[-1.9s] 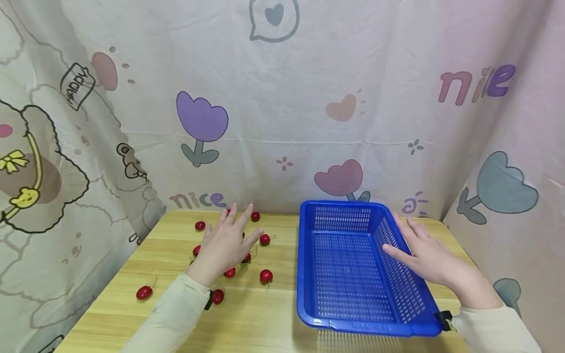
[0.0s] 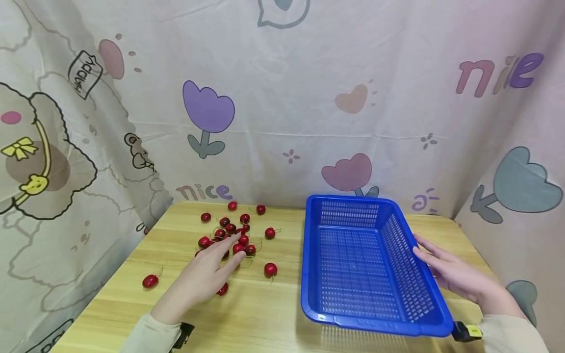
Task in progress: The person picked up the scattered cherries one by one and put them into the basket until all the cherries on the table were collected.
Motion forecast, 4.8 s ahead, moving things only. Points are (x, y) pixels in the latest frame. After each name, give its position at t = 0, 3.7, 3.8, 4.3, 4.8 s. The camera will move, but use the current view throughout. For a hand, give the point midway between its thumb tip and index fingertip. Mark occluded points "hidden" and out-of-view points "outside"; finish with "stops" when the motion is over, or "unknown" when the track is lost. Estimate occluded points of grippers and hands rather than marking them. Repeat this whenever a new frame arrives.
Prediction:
red cherry: (222, 288) (240, 267) (244, 264) (268, 250) (293, 241)
left hand: (236, 244) (241, 275) (245, 272) (268, 256) (294, 248)
right hand: (416, 244) (407, 252) stops

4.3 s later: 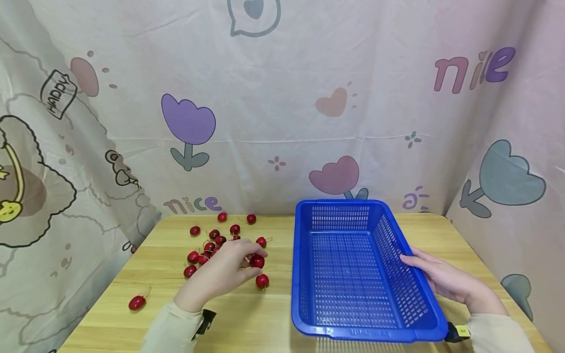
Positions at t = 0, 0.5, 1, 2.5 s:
red cherry: (257, 262) (282, 251) (309, 252) (351, 320)
left hand: (258, 268) (283, 258) (311, 260) (331, 284)

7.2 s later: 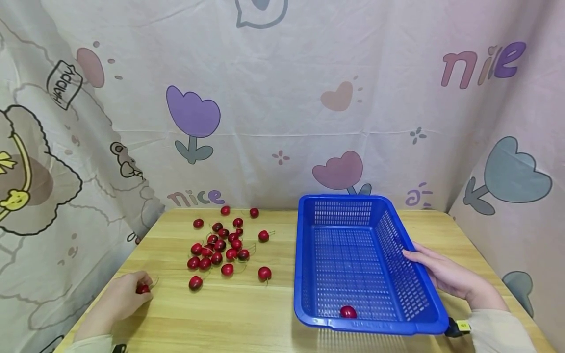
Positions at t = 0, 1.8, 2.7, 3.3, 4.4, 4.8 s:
red cherry: (142, 289) (200, 245) (270, 226) (307, 239) (338, 267) (328, 277)
left hand: (142, 295) (200, 249) (269, 232) (303, 246) (329, 276) (331, 281)

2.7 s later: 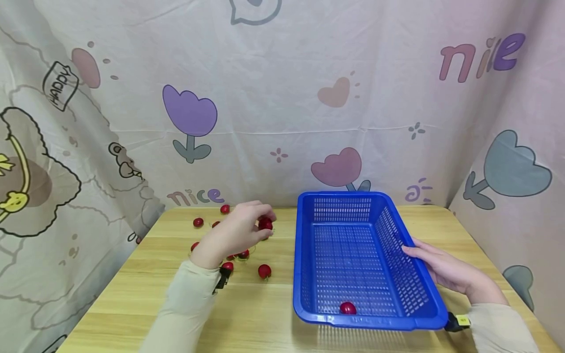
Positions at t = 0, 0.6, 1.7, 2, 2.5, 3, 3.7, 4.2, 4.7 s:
red cherry: (265, 225) (302, 237) (335, 265) (322, 274) stops
left hand: (268, 231) (302, 243) (328, 273) (330, 279) (326, 270) (309, 254) (259, 249) (258, 255) (261, 266)

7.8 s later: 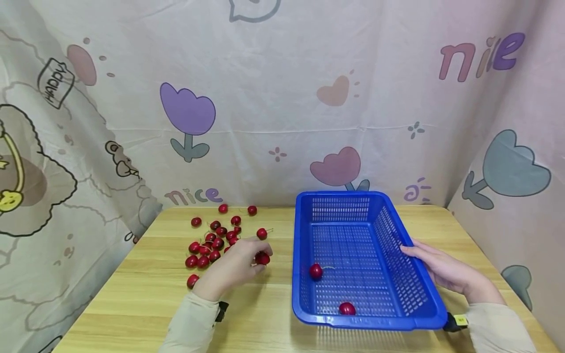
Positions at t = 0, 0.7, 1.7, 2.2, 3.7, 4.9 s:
red cherry: (262, 259) (265, 248) (296, 242) (315, 255) (351, 290) (351, 290)
left hand: (261, 266) (266, 256) (297, 250) (316, 265) (328, 279) (268, 251)

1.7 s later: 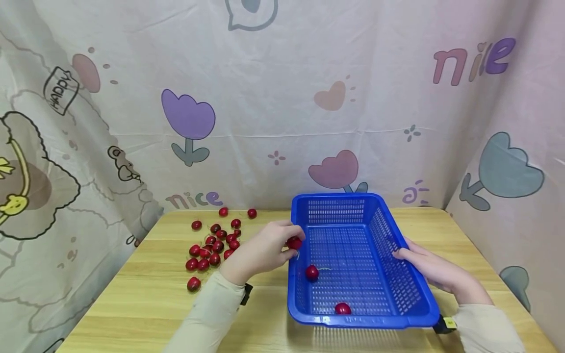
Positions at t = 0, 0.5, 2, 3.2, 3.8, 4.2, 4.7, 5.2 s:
red cherry: (294, 243) (314, 257) (349, 292) stops
left hand: (295, 251) (314, 266) (326, 280) (267, 253) (228, 264) (210, 277) (201, 282) (191, 290)

